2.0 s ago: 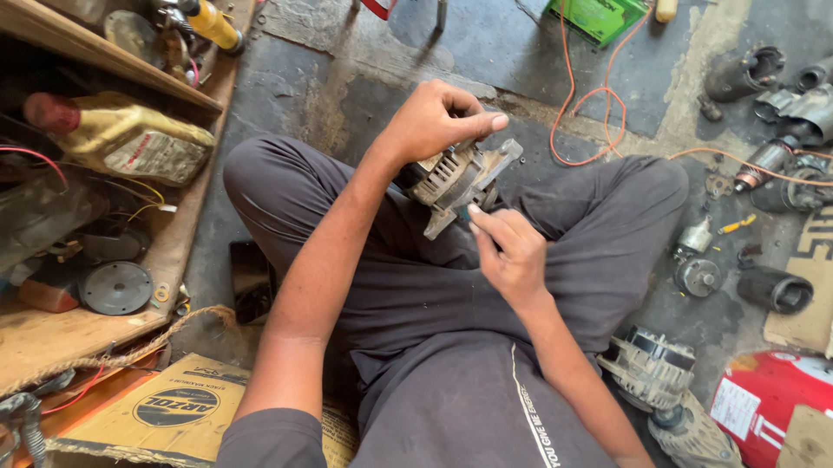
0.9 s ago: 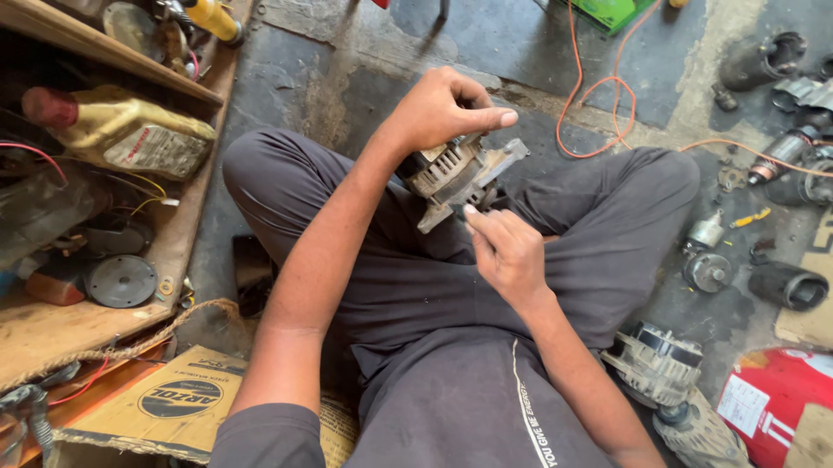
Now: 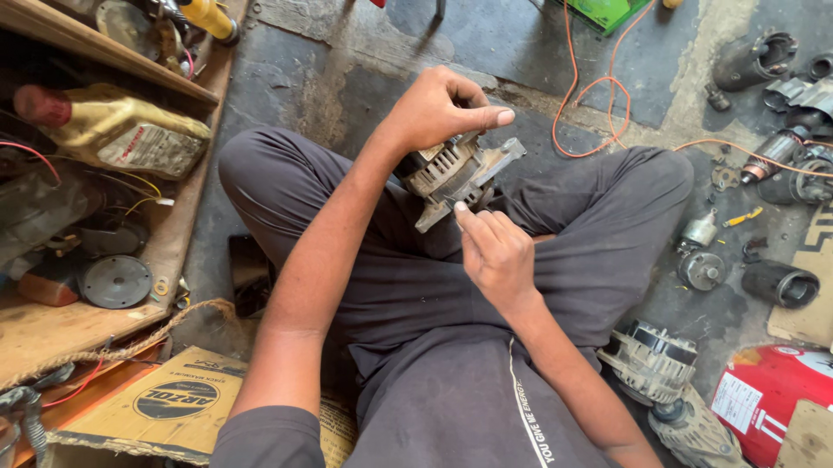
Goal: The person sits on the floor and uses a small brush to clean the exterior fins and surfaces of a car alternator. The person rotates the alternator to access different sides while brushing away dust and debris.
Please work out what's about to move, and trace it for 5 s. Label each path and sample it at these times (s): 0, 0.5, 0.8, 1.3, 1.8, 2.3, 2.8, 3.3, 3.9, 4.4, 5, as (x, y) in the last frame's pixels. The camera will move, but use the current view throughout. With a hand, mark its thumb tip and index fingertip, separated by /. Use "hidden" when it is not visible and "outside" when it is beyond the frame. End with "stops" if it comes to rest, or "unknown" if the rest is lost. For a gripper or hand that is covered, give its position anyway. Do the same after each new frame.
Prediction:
flat blue metal scraper blade: (474, 217) (482, 217) (459, 213) hidden hidden hidden hidden hidden (451, 208) stops
right hand: (463, 223)/(458, 205) (486, 227)/(484, 203) (461, 223)/(463, 204) (463, 224)/(460, 206) (458, 223)/(456, 207) (462, 229)/(458, 209) (458, 227)/(454, 207) (459, 225)/(455, 208) (458, 224)/(457, 204) (458, 217)/(456, 200) (460, 218)/(459, 200)

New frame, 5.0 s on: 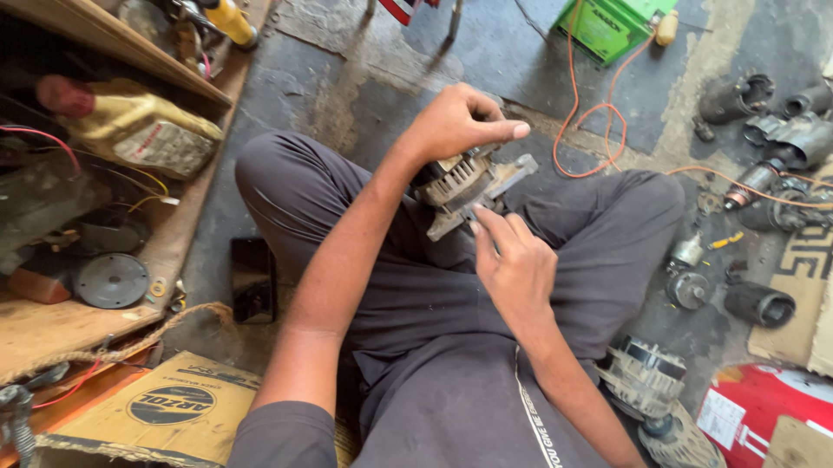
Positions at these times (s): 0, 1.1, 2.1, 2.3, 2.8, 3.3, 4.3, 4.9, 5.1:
flat blue metal scraper blade: (470, 216) (492, 224) (480, 208) (477, 211) (475, 208) (479, 212) (481, 211) (476, 212) (471, 206)
right hand: (478, 227)/(477, 210) (483, 225)/(494, 207) (480, 218)/(486, 209) stops

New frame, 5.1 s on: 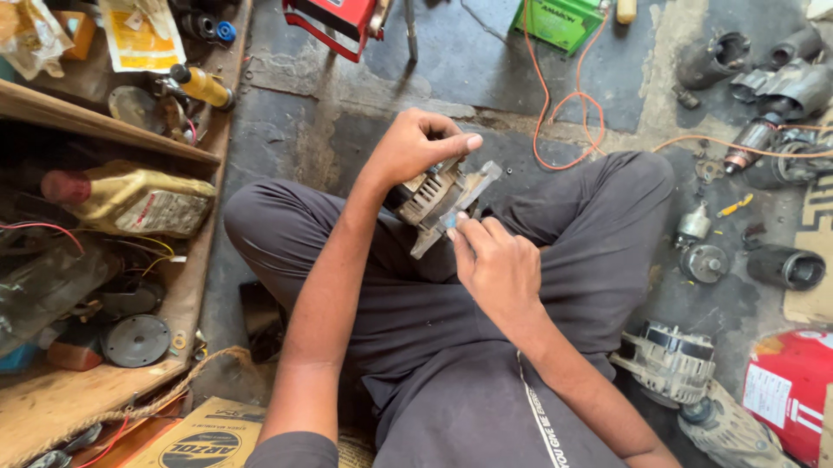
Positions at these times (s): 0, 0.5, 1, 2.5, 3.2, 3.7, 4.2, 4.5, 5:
flat blue metal scraper blade: (452, 221) (457, 225) (453, 225) (458, 197) (470, 201) (467, 200) (465, 200) (467, 210) (459, 198)
left hand: (479, 142)/(464, 154) (476, 144)/(461, 156) (478, 147)/(462, 158) (413, 140)/(421, 151) stops
right hand: (459, 236)/(465, 226) (456, 233)/(462, 222) (459, 236)/(462, 223) (460, 206)/(467, 188) (471, 208)/(478, 196) (466, 205)/(475, 190) (466, 209)/(473, 195) (467, 213)/(473, 200) (461, 207)/(467, 190)

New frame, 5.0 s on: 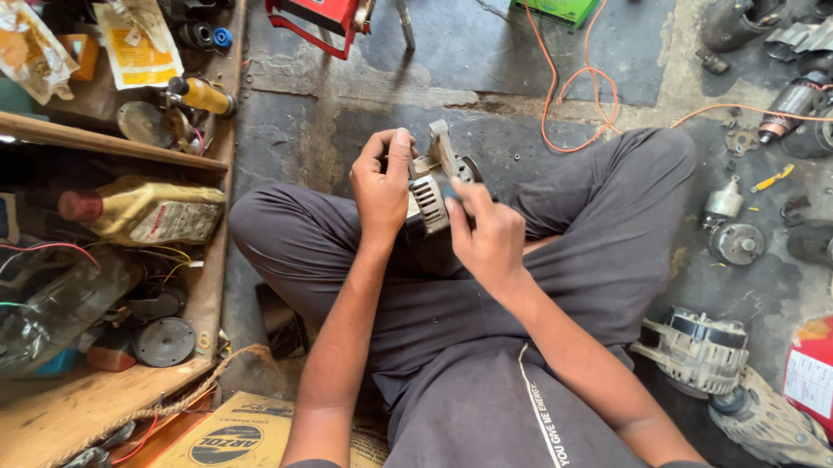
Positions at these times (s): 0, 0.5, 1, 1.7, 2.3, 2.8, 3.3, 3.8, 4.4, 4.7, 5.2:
car alternator: (433, 198) (432, 197) (442, 199) (437, 201) (435, 198) (435, 196) (433, 195) (448, 191) (416, 225) (430, 213) (429, 213)
flat blue metal scraper blade: (449, 191) (445, 179) (541, 214) (554, 238) (531, 199) (534, 218) (510, 207) (526, 222) (588, 237) (523, 250) (489, 271)
left hand: (402, 134)/(411, 141) (402, 134)/(409, 140) (404, 159)/(400, 135) (448, 243)/(394, 165) (445, 240)/(395, 164) (448, 238)/(396, 162) (448, 236)/(395, 161) (469, 221)/(418, 154) (408, 219)/(372, 189) (424, 214)/(374, 196) (418, 219)/(368, 201)
right hand: (452, 200)/(457, 183) (448, 188)/(453, 170) (543, 218)/(552, 208) (551, 217)/(556, 199) (539, 190)/(546, 164) (529, 212)/(520, 183) (495, 208)/(486, 185) (503, 215)/(509, 195) (568, 234)/(568, 221) (506, 260)/(503, 240) (488, 280)/(475, 250)

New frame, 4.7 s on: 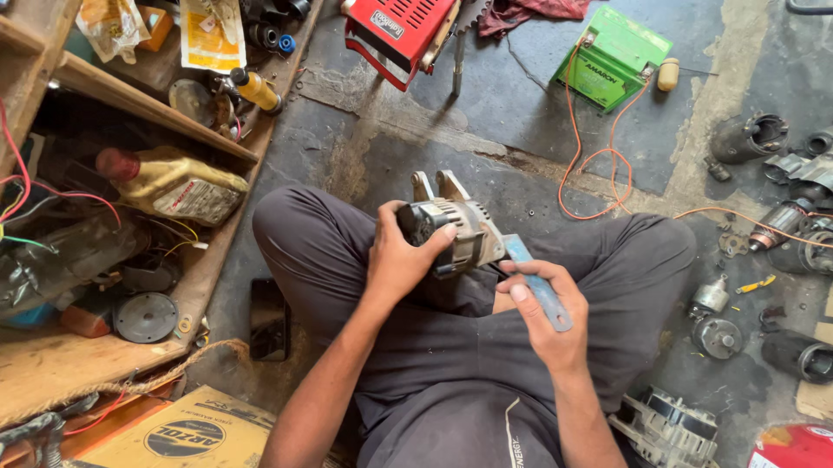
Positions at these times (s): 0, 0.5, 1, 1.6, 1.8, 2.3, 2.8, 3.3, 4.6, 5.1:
flat blue metal scraper blade: (538, 282) (506, 293) (488, 288) (498, 282) (489, 279) (481, 271) (482, 269) (481, 275) (480, 265) (487, 269)
left hand: (445, 233)/(400, 208) (442, 235)/(396, 210) (442, 218)/(420, 196) (440, 219)/(417, 198) (436, 219)/(414, 202) (435, 215)/(414, 201) (436, 217)/(417, 203) (435, 212)/(415, 197) stops
right hand: (520, 288)/(520, 270) (506, 300)/(494, 273) (469, 307)/(477, 255) (488, 293)/(492, 255) (478, 279)/(479, 254) (475, 264)/(473, 247) stops

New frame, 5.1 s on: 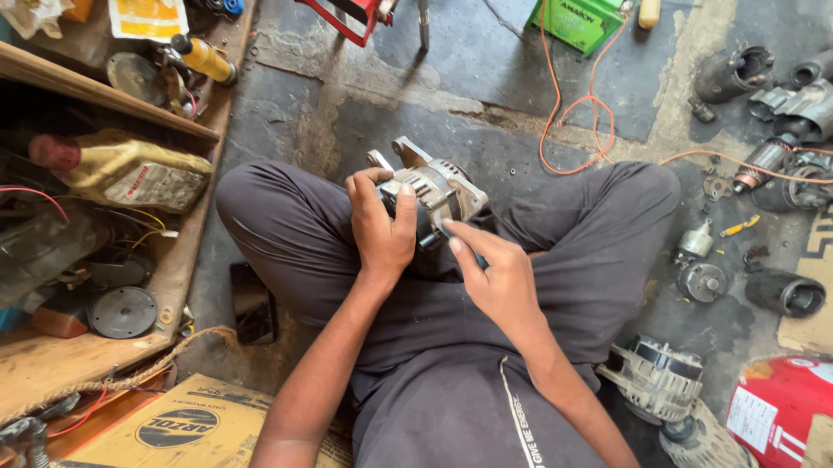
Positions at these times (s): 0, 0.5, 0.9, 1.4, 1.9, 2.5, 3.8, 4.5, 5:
flat blue metal scraper blade: (463, 246) (462, 240) (465, 244) (468, 235) (471, 231) (463, 230) (462, 233) (466, 238) (453, 232)
left hand: (408, 189)/(385, 174) (410, 190)/(387, 175) (252, 222)/(240, 223) (279, 299)/(228, 290) (279, 292)/(233, 289) (282, 286)/(225, 295) (425, 194)/(392, 169) stops

